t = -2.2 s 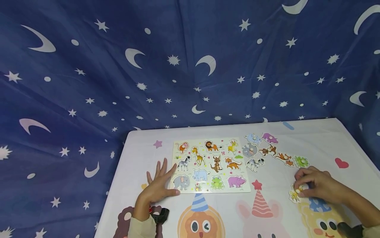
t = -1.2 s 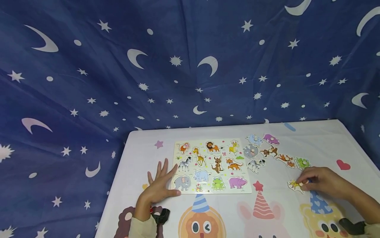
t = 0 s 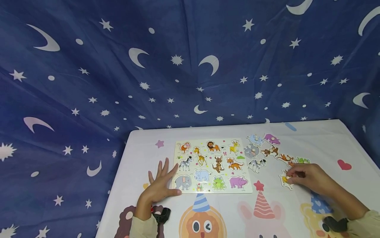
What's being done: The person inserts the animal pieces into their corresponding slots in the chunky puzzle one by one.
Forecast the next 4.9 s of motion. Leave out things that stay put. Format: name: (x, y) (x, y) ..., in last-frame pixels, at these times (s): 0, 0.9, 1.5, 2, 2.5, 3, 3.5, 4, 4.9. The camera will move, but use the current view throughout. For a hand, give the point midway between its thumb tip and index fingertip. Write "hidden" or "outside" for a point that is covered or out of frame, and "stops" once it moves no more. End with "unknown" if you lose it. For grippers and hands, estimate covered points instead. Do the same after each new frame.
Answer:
yellow animal puzzle piece: (287, 180) (259, 160) (236, 149) (233, 147) stops
right hand: (285, 180) (260, 160) (240, 149) (233, 147) (233, 148) (234, 148) (235, 148) (255, 145) (257, 163)

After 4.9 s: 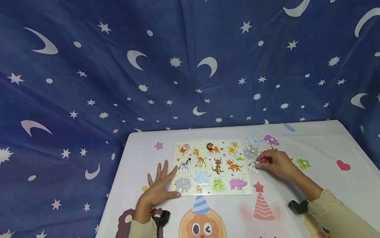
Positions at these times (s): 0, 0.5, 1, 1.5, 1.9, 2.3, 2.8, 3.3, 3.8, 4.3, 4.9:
zebra puzzle piece: (255, 166) (254, 166) (254, 167) (251, 162) (230, 160) (208, 164) (189, 166) (185, 166) stops
right hand: (257, 164) (257, 165) (257, 165) (253, 160) (232, 158) (209, 161) (192, 163) (186, 164) (184, 165) (184, 165) (196, 157)

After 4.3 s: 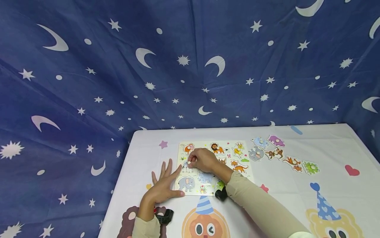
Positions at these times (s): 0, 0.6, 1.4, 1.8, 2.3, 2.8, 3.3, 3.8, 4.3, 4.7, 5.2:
brown kangaroo puzzle piece: (274, 153) (274, 153) hidden hidden (273, 154) (274, 157) (268, 160) (267, 161) (256, 162) (240, 165) (227, 165)
right hand: (189, 165) (201, 156) (251, 149) (267, 150) (274, 152) (274, 158) (272, 160) (268, 160) (256, 162) (242, 163) (226, 163)

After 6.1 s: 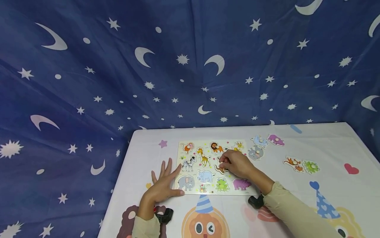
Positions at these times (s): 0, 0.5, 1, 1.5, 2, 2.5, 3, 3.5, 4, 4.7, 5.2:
orange tiger puzzle piece: (293, 164) (293, 164) (293, 164) (293, 164) (293, 164) (293, 164) (293, 164) (293, 164) (292, 163) (279, 164) (277, 163)
right hand: (220, 165) (220, 166) (220, 165) (222, 166) (236, 161) (258, 155) (281, 154) (294, 161) (291, 163) (283, 167) (277, 164)

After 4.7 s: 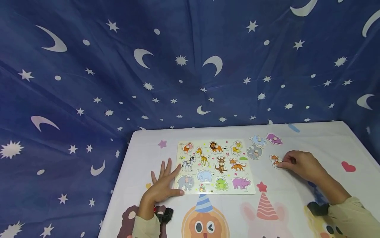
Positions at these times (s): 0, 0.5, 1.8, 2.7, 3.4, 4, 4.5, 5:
orange tiger puzzle piece: (277, 162) (275, 162) (244, 162) (235, 164) stops
right hand: (281, 165) (276, 163) (244, 163) (235, 166) (236, 166) (236, 167) (241, 163) (249, 152)

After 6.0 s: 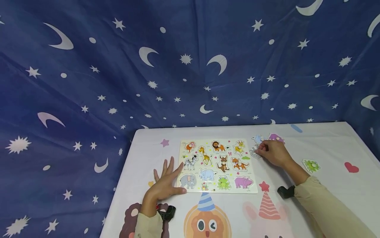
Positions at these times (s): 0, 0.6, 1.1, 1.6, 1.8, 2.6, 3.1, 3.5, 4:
gray elephant puzzle piece: (256, 152) (263, 153) (265, 155) (265, 156) (264, 157) (239, 161) (214, 170) (199, 176) (190, 180)
right hand: (258, 152) (266, 153) (267, 154) (265, 155) (265, 156) (238, 160) (214, 167) (198, 175) (190, 179)

